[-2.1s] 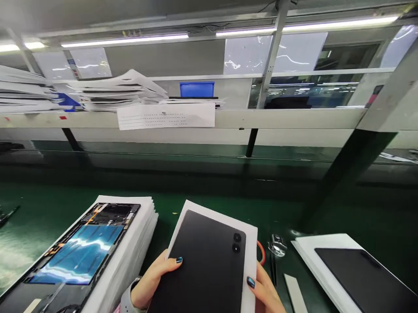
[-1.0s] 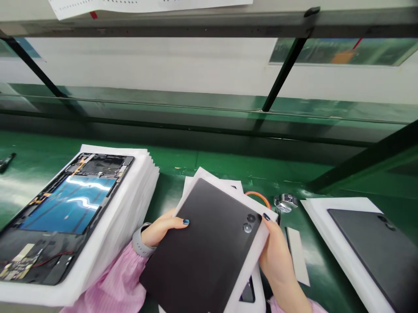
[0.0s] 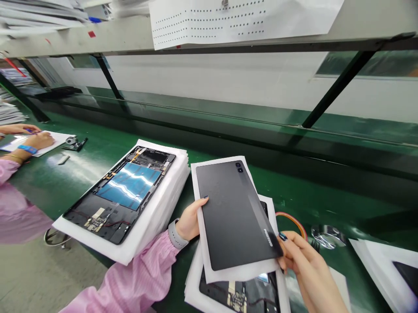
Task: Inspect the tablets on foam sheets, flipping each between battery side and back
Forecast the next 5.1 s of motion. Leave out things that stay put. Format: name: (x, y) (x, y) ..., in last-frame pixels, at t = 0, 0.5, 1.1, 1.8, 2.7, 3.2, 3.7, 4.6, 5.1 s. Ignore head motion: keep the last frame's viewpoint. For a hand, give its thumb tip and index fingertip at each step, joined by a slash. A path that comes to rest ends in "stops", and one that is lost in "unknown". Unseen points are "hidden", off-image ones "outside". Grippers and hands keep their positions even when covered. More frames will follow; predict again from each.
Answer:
dark gray tablet with blue battery: (233, 213) (242, 211) (259, 218) (231, 211) (232, 211) (231, 212) (237, 221) (241, 231) (244, 236)
white foam sheet: (231, 217) (227, 227) (229, 233) (228, 218) (228, 217) (228, 219) (235, 229) (239, 233) (243, 236)
left hand: (210, 199)/(219, 201) (216, 206)/(223, 204) (206, 197)/(229, 201) (207, 196)/(223, 200) (208, 196)/(223, 202) (206, 194)/(224, 197) (208, 197)/(225, 200) (212, 200)/(232, 207) (215, 204)/(234, 212)
right hand: (278, 234)/(275, 240) (281, 251)/(274, 218) (279, 258)/(271, 243) (252, 257)/(240, 256) (249, 256)/(242, 255) (245, 263)/(244, 249) (279, 235)/(270, 225) (271, 243)/(266, 231) (272, 244)/(268, 231)

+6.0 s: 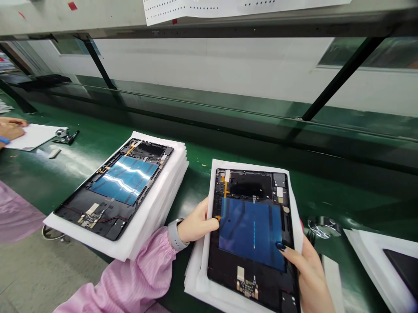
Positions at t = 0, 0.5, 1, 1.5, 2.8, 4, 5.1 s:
dark gray tablet with blue battery: (251, 231) (253, 233) (254, 236) (247, 232) (240, 235) stops
white foam sheet: (251, 230) (253, 232) (256, 234) (245, 232) (239, 240) stops
dark gray tablet with blue battery: (341, 252) (408, 272) (408, 272) (408, 272) (408, 272) (408, 272) hidden
left hand: (218, 224)/(228, 206) (219, 223)/(229, 208) (218, 225)/(226, 212) (215, 220)/(222, 207) (214, 198)/(214, 197) (212, 197)/(212, 198) (218, 207)/(222, 207)

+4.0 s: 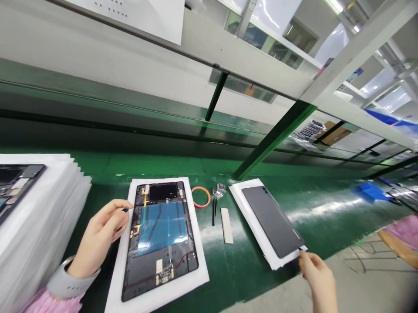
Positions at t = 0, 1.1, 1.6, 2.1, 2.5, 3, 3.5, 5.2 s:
dark gray tablet with blue battery: (271, 217) hidden hidden (149, 215) (154, 225) (171, 218) (162, 226) (169, 205)
white foam sheet: (267, 220) hidden hidden (150, 214) (154, 221) (163, 229) (157, 237) (155, 207)
left hand: (126, 208)/(128, 208) (129, 215)/(137, 213) unknown

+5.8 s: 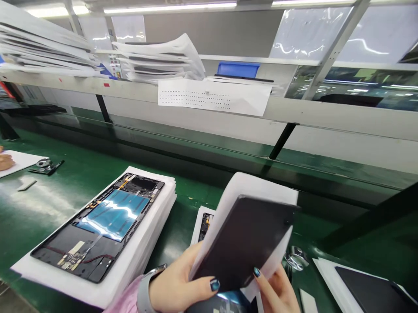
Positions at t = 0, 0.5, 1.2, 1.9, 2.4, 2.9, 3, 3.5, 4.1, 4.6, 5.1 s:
dark gray tablet with blue battery: (247, 243) (235, 259) (217, 282) (216, 289) (213, 287) (215, 254) (220, 251) (257, 239) (211, 241) (215, 247) (216, 249)
white foam sheet: (245, 230) (238, 249) (227, 280) (225, 285) (222, 282) (212, 256) (216, 256) (216, 255) (209, 247) (211, 252) (211, 251)

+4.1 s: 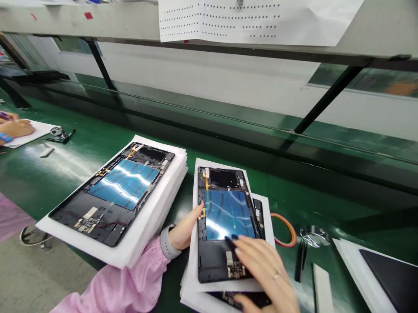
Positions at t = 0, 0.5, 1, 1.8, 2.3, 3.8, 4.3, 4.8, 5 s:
dark gray tablet with blue battery: (227, 217) (230, 223) (231, 225) (239, 229) (241, 231) (239, 231) (240, 238) (239, 236) (240, 233)
white foam sheet: (224, 223) (226, 227) (226, 227) (235, 233) (237, 233) (234, 233) (238, 240) (240, 243) (239, 240)
left hand: (209, 202)/(227, 205) (204, 196)/(226, 204) (203, 196)/(224, 205) (209, 205)/(230, 212) (215, 227)/(227, 225) (215, 221)/(226, 218) (213, 208)/(204, 222) (211, 215)/(203, 221) (210, 215)/(202, 220)
right hand: (242, 275)/(241, 247) (270, 244)/(262, 241) (269, 246)/(264, 244) (270, 239)/(257, 234) (273, 243)/(259, 236) (273, 240)/(276, 221) (266, 238)/(260, 229) (264, 236)/(262, 232) (266, 234)/(270, 227)

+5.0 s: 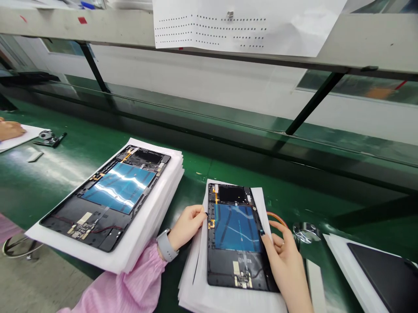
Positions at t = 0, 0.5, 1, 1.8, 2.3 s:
left hand: (206, 216)/(199, 221) (206, 216)/(207, 195) (207, 214)/(208, 196) stops
right hand: (261, 232)/(265, 225) (267, 236)/(266, 245) (264, 239)/(262, 234) (264, 243)/(261, 233) (295, 231)/(300, 222)

